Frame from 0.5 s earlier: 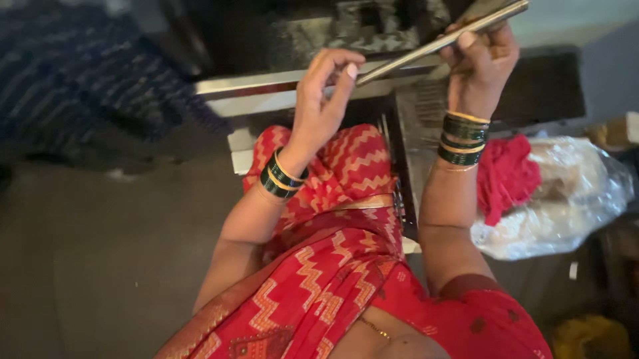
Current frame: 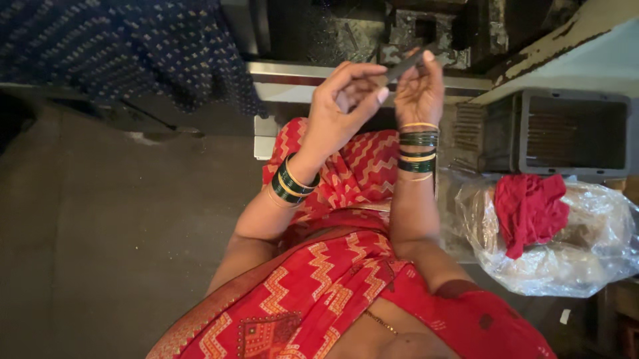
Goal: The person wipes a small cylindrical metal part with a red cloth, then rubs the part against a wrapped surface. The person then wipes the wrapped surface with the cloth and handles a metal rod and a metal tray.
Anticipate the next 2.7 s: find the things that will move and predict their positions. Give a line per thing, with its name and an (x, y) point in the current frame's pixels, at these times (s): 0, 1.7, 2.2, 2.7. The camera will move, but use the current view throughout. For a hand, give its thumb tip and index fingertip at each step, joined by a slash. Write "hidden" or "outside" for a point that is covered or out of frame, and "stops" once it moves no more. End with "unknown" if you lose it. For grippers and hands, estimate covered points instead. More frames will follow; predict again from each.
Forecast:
metal rod: (405, 67) outside outside hidden
right hand: (430, 57)/(426, 53) outside outside outside

